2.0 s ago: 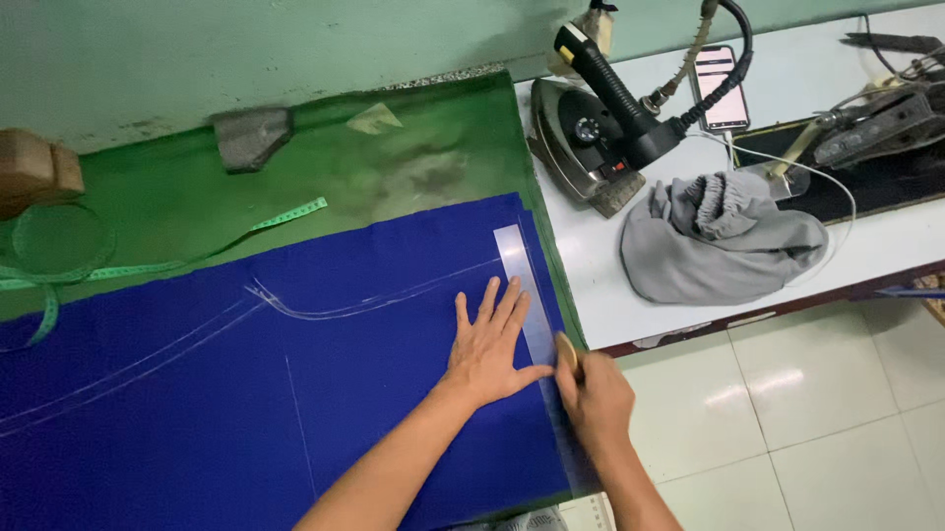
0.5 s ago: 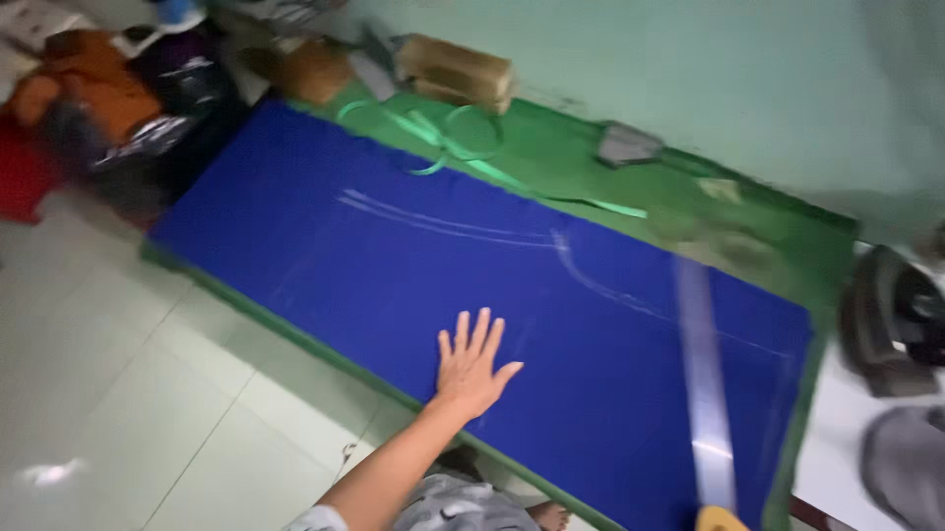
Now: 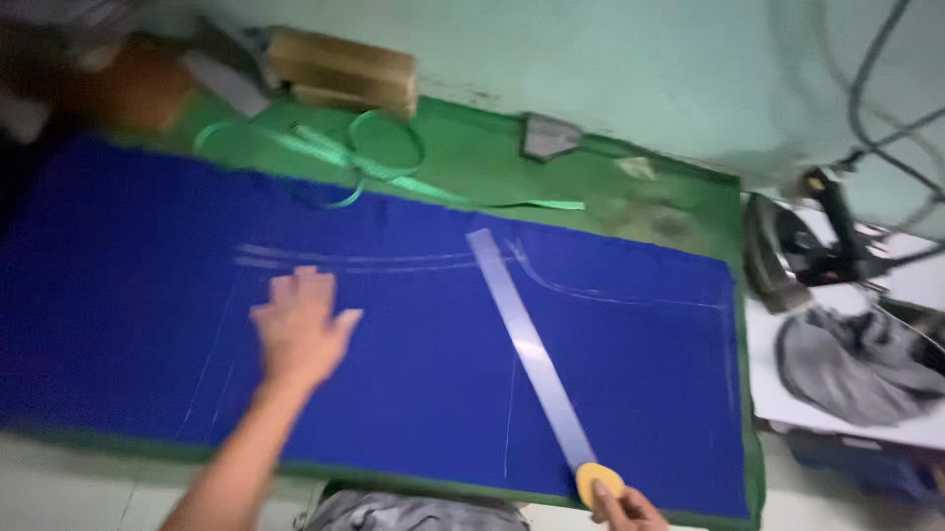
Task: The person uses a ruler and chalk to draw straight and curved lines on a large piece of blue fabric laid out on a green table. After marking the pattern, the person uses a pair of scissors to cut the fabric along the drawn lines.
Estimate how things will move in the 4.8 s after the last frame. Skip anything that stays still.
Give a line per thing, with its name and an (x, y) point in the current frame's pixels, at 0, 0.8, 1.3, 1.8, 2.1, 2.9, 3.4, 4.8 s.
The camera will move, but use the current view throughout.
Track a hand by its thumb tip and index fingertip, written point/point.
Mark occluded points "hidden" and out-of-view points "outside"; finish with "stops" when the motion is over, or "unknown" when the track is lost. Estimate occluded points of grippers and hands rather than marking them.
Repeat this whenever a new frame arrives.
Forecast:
clear plastic ruler: (533, 358) (457, 315) (492, 308) (503, 293) (497, 296) (483, 297) (461, 291) (454, 218)
yellow tailor's chalk: (598, 484) (676, 364) (726, 288) (718, 296) (692, 296) (659, 294) (617, 293) (539, 266)
left hand: (358, 323)/(329, 292) (425, 301)/(419, 301) (466, 312)/(449, 307) (490, 293)/(463, 287) (491, 297)/(463, 297) (477, 300)/(453, 302) (456, 292)/(432, 293) (444, 207)/(424, 203)
right hand: (601, 488)/(598, 506) (674, 375)/(673, 369) (726, 298)/(715, 292) (727, 305)/(719, 300) (700, 304)/(697, 301) (666, 302)/(663, 297) (625, 299)/(622, 296) (543, 277)/(544, 272)

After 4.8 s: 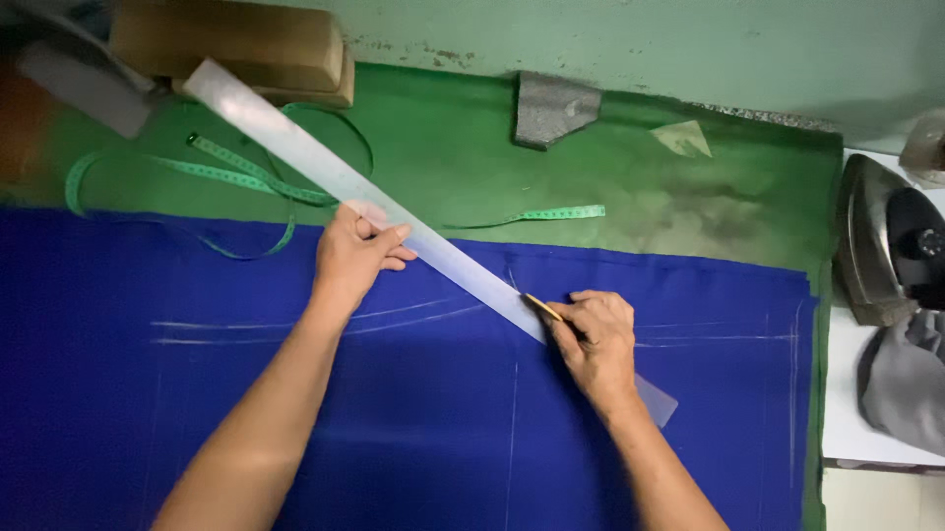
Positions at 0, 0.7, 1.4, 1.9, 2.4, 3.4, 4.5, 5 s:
clear plastic ruler: (425, 243) (298, 353) (314, 406) (406, 423) (426, 442) (147, 402) outside (495, 518)
yellow tailor's chalk: (543, 307) (566, 293) (807, 388) (594, 458) (612, 451) outside outside (582, 496)
left hand: (407, 235)/(383, 225) (271, 326)/(275, 333) (251, 394)/(246, 389) (367, 439)/(379, 443) (13, 528)/outside (194, 375)/(189, 321) (419, 490)/(436, 441) outside/(493, 511)
right hand: (549, 323)/(551, 316) (560, 320)/(561, 289) (810, 403)/(812, 391) (589, 476)/(594, 474) (621, 445)/(628, 431) outside outside (576, 521)/(591, 521)

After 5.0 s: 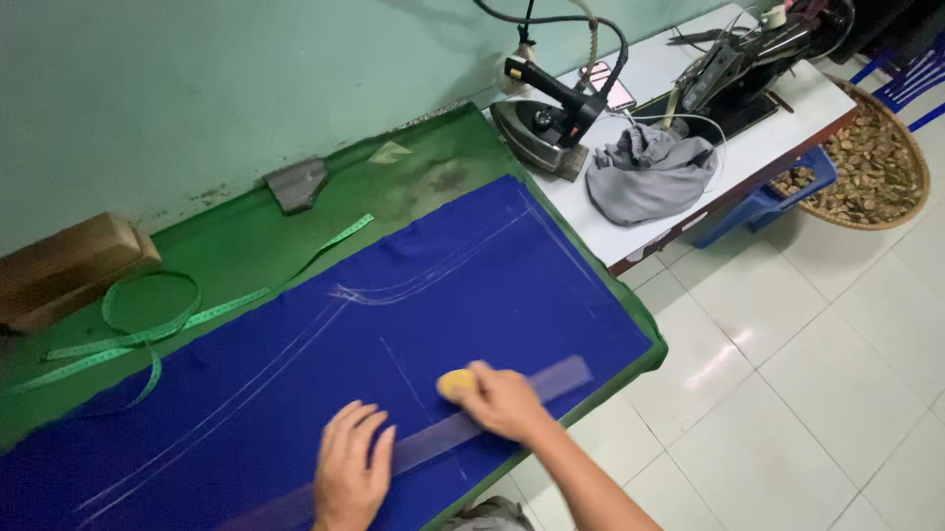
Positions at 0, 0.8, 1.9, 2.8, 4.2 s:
clear plastic ruler: (413, 447) (380, 454) stops
yellow tailor's chalk: (458, 385) (481, 398) stops
left hand: (389, 442)/(383, 424) (500, 307)/(494, 279) (488, 216)/(480, 213) (342, 327)/(327, 311) (333, 302)/(317, 286)
right hand: (457, 399)/(476, 396) (545, 354)/(561, 332) (552, 351)/(575, 294) (558, 344)/(577, 290) (566, 332)/(565, 301)

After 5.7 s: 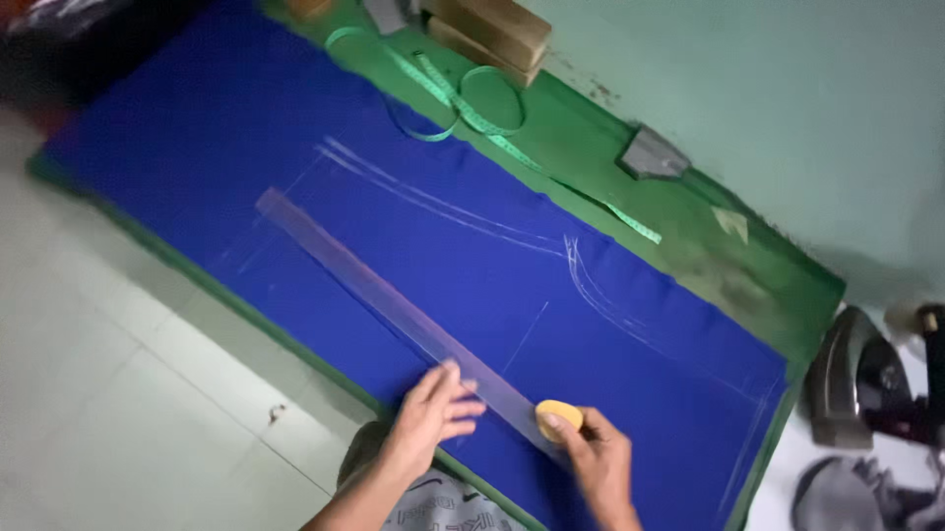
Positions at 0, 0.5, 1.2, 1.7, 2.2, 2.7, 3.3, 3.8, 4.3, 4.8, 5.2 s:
clear plastic ruler: (413, 327) (429, 386) (435, 427) (442, 419) (444, 416) (443, 425) (429, 436) (373, 362) (412, 264) (375, 241) (330, 213)
yellow tailor's chalk: (558, 419) (594, 387) (520, 364) (521, 362) (526, 361) (528, 363) (524, 362) (543, 379) (612, 284) (591, 244) (578, 250)
left hand: (455, 385)/(455, 369) (411, 460)/(394, 422) (425, 481)/(410, 453) (425, 487)/(414, 458) (426, 485)/(414, 455) (431, 485)/(416, 456) (428, 483)/(411, 453) (386, 434)/(365, 405) (436, 268)/(416, 269) (402, 235)/(382, 235) (403, 223)/(379, 221)
right hand: (552, 425)/(552, 420) (589, 389)/(590, 390) (522, 371)/(531, 362) (521, 367)/(531, 359) (526, 367)/(535, 358) (531, 371)/(535, 330) (525, 371)/(530, 364) (543, 382)/(534, 380) (606, 287)/(609, 291) (587, 254)/(586, 253) (579, 258)/(581, 260)

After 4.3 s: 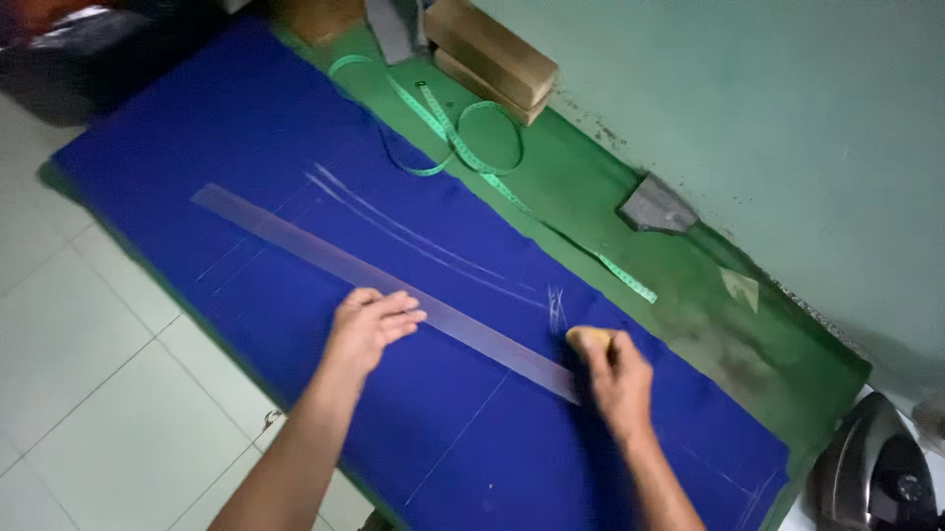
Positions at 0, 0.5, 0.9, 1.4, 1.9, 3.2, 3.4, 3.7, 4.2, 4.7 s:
clear plastic ruler: (391, 292) (366, 250) (318, 218) (309, 210) (308, 210) (318, 207) (339, 222) (337, 252) (326, 235) (311, 212)
yellow tailor's chalk: (589, 339) (569, 289) (556, 293) (546, 296) (555, 294) (474, 263) (450, 253) (562, 274) (562, 284) (527, 272)
left hand: (404, 303)/(384, 302) (379, 264)/(359, 262) (377, 253)/(355, 249) (375, 252)/(356, 249) (374, 251)/(355, 249) (364, 239)/(347, 238) (359, 242)/(344, 239) (354, 265)/(333, 267) (362, 255)/(341, 255) (367, 244)/(345, 242)
right hand: (582, 343)/(586, 346) (565, 305)/(564, 302) (558, 306)/(561, 308) (555, 308)/(558, 308) (558, 310)/(558, 307) (474, 278)/(477, 277) (458, 269)/(461, 269) (559, 288)/(562, 290) (563, 300)/(564, 298) (525, 287)/(524, 284)

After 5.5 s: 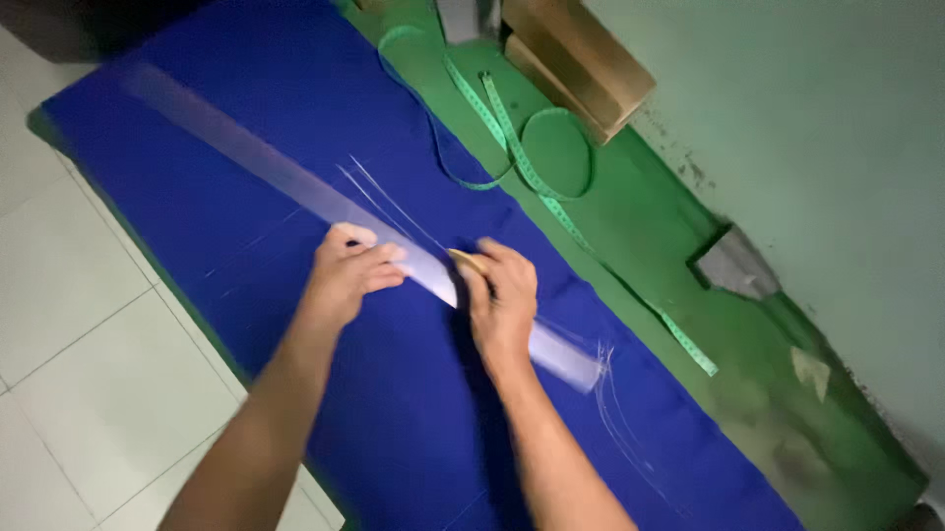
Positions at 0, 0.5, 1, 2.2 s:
clear plastic ruler: (362, 227) (325, 341) (429, 421) (470, 408)
yellow tailor's chalk: (468, 261) (738, 498) hidden outside
left hand: (391, 251)/(372, 240) (313, 384)/(327, 358) (446, 467)/(416, 445) outside
right hand: (470, 276)/(474, 271) (672, 479)/(676, 468) unknown

